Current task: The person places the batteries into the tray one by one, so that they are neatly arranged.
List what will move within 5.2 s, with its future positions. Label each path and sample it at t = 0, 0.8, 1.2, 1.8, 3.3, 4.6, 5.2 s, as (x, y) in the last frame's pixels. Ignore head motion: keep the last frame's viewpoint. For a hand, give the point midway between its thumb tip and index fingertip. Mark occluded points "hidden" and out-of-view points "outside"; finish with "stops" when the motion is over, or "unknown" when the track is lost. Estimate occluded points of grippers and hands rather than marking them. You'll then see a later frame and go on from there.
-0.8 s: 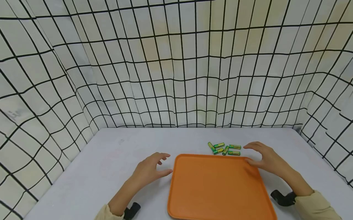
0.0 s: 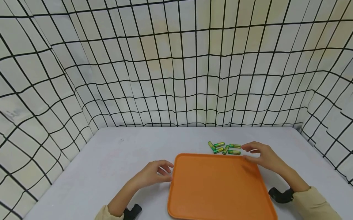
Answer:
right hand: (235, 152) (232, 150) (231, 150) (230, 150) (229, 153) (231, 151) (227, 153)

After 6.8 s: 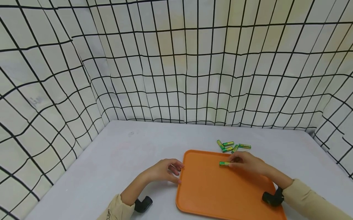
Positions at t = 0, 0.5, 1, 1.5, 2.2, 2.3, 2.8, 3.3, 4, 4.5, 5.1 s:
green and yellow battery: (224, 164) (219, 166) (214, 167) (208, 168) (201, 167) (201, 166) (196, 169) (191, 169) (189, 169) (188, 170) (187, 171)
right hand: (220, 163) (215, 165) (210, 166) (205, 167) (198, 167) (198, 167) (193, 169) (188, 170) (185, 169) (184, 171) (182, 172)

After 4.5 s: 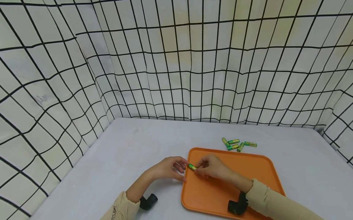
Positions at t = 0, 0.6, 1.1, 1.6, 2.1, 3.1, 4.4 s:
right hand: (188, 169) (187, 170) (187, 172) (186, 173) (184, 170) (188, 166) (212, 152)

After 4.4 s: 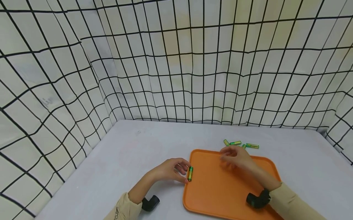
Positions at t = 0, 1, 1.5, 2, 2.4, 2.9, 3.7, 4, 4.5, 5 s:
right hand: (213, 154) (231, 147) (234, 145) (234, 147) (234, 147) (234, 147) (234, 148) (234, 148) (234, 148) (231, 146)

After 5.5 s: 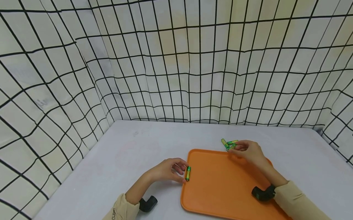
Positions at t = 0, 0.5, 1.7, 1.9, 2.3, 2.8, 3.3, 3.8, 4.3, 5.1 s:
green and yellow battery: (232, 148) (227, 151) (214, 161) (211, 165) (208, 166) (204, 166) (200, 166) (196, 168) (194, 170) (192, 172)
right hand: (225, 148) (219, 149) (207, 162) (204, 164) (200, 166) (197, 165) (194, 165) (189, 167) (187, 169) (184, 172)

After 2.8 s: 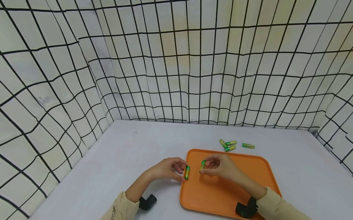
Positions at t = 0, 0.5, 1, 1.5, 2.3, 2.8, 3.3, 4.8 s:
green and yellow battery: (202, 166) (199, 165) (195, 167) (193, 169) (191, 171) stops
right hand: (196, 165) (193, 165) (188, 166) (186, 168) (183, 171) (183, 172) (183, 172) (191, 163)

